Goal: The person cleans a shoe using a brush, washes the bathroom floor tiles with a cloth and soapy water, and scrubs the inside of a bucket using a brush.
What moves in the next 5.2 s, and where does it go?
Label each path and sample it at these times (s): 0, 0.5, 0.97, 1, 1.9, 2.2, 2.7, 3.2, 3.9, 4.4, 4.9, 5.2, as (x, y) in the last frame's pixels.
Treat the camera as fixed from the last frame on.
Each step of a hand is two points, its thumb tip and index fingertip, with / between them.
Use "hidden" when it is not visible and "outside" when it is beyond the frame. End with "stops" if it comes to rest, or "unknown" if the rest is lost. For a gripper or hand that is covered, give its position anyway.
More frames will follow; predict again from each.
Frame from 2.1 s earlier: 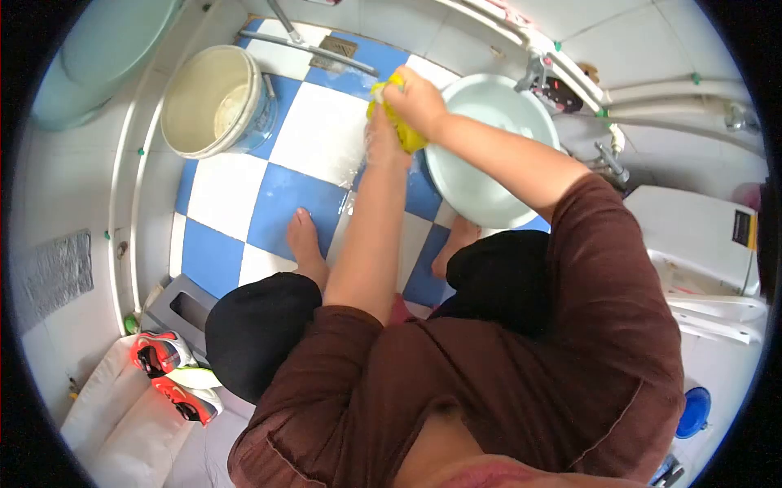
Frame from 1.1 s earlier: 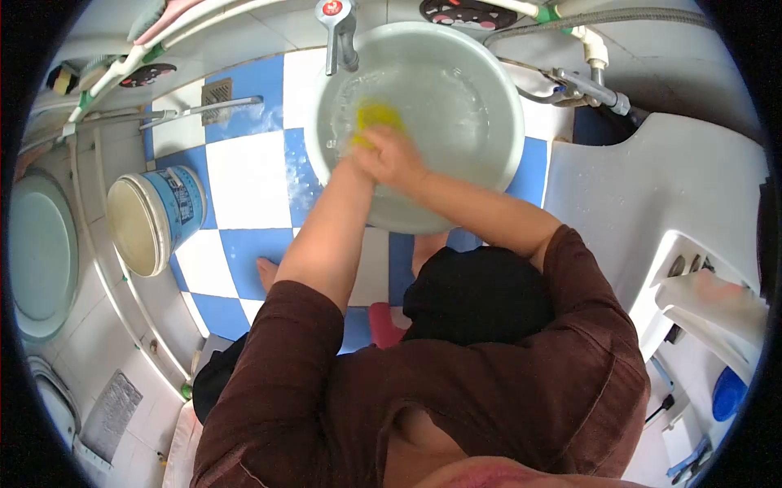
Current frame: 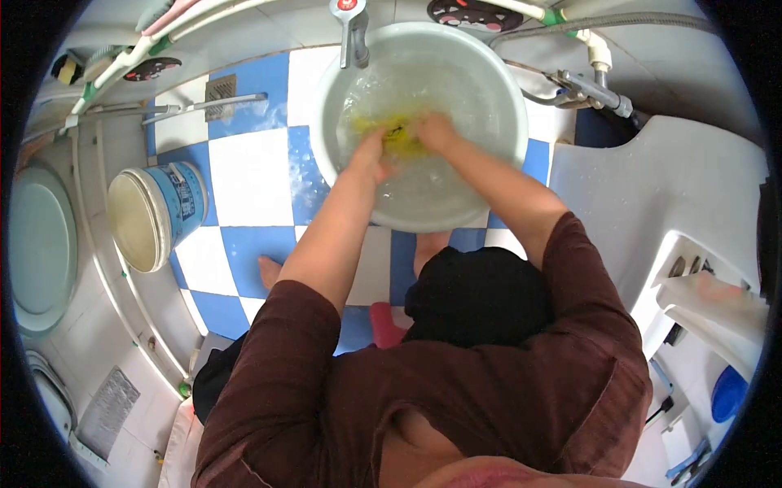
yellow cloth: (395, 134) (393, 121) (384, 147) (392, 147) (400, 129) (390, 127) (383, 123) (383, 129) (382, 133) (396, 126) (406, 145) (392, 134)
left hand: (385, 127)/(395, 130) (376, 133)/(378, 121) (379, 123)/(392, 122) (381, 125)/(392, 123) (374, 138)/(363, 122) (385, 141)/(379, 139) (389, 138)/(376, 130) (368, 122)/(381, 121) (366, 122)/(382, 121) (381, 113)/(398, 117) (391, 131)/(419, 133) (375, 122)/(381, 115)
right hand: (410, 125)/(413, 127) (411, 123)/(419, 114) (388, 149)/(387, 138) (389, 149)/(390, 137) (423, 120)/(430, 105) (404, 140)/(409, 136) (408, 131)/(414, 115) (387, 141)/(386, 124) (391, 143)/(390, 132) (406, 116)/(396, 112) (418, 129)/(407, 100) (387, 136)/(392, 120)

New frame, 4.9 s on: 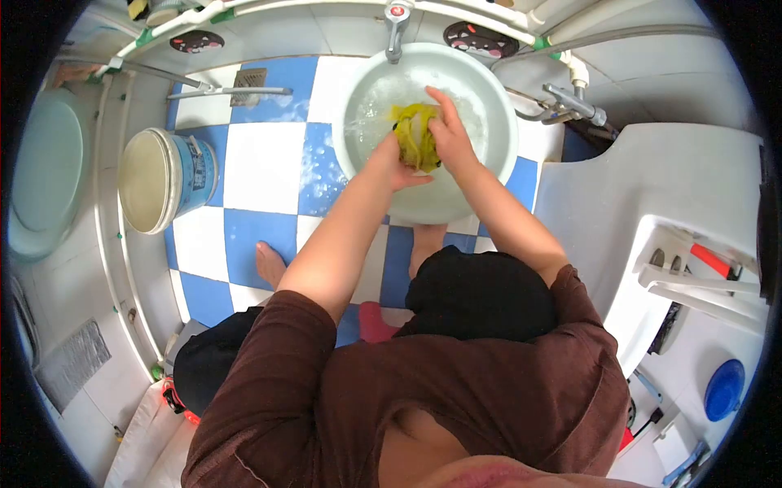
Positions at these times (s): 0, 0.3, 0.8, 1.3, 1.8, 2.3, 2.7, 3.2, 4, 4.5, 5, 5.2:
yellow cloth: (417, 135) (408, 121) (427, 126) (433, 155) (301, 156) (199, 188) (202, 196) (253, 215) (268, 210) (271, 205) stops
white bucket with blue label: (166, 178) (166, 178) (166, 178) (166, 178) (166, 178) (166, 178) (168, 174) (244, 136) (259, 129) stops
left hand: (407, 121)/(428, 128) (395, 111)/(398, 110) (440, 122)/(424, 121) (431, 148)/(425, 149) (282, 135)/(288, 140) (171, 190)/(189, 180) (176, 198)/(191, 191) (236, 185)/(231, 192) (257, 177)/(245, 182) unknown
right hand: (428, 122)/(422, 99) (407, 118)/(410, 108) (428, 112)/(404, 115) (413, 138)/(395, 145) (431, 125)/(437, 114) (507, 148)/(528, 135) (462, 127)/(463, 121) (351, 121)/(333, 128) (397, 106)/(388, 105) (363, 116)/(345, 118) (376, 117)/(360, 120) (421, 108)/(422, 106)

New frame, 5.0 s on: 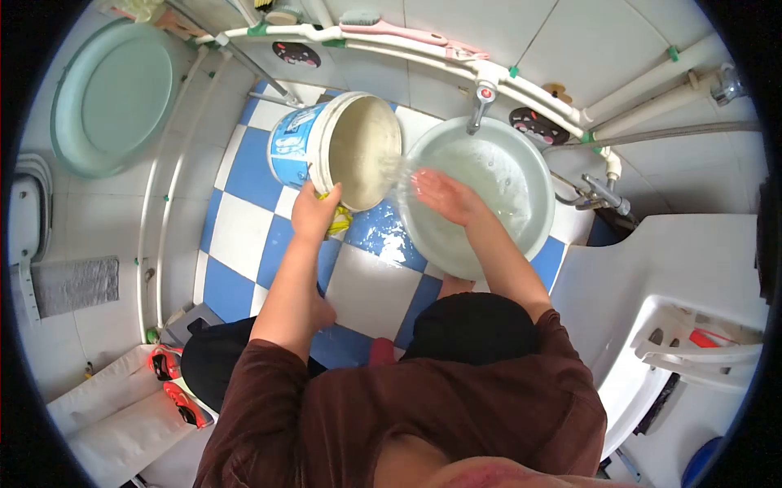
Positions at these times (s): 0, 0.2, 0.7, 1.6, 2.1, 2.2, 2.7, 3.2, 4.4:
yellow cloth: (338, 220) (338, 221) (303, 212) (278, 220) (280, 222) (281, 218) (280, 215) (281, 213) (269, 224)
white bucket with blue label: (337, 149) (338, 152) (340, 151) (328, 157) (332, 159) (334, 158) (334, 155) (335, 153) (340, 172)
pink scrub brush: (397, 30) (397, 30) (391, 34) (337, 140) (338, 155) (331, 177) (315, 191) (298, 174) (327, 146)
left hand: (339, 187)/(325, 186) (340, 189)/(323, 188) (318, 180)/(307, 173) (283, 189)/(279, 184) (281, 194)/(279, 187) (284, 190)/(281, 184) (282, 184)/(280, 179) (283, 184)/(282, 178) (270, 189)/(274, 186)
right hand: (443, 175)/(428, 174) (478, 176)/(478, 174) (401, 78)/(391, 57) (333, 155)/(339, 154) (341, 172)/(329, 158) (325, 187)/(317, 174) (322, 203)/(309, 180) (294, 180)/(293, 178) (335, 163)/(325, 146)

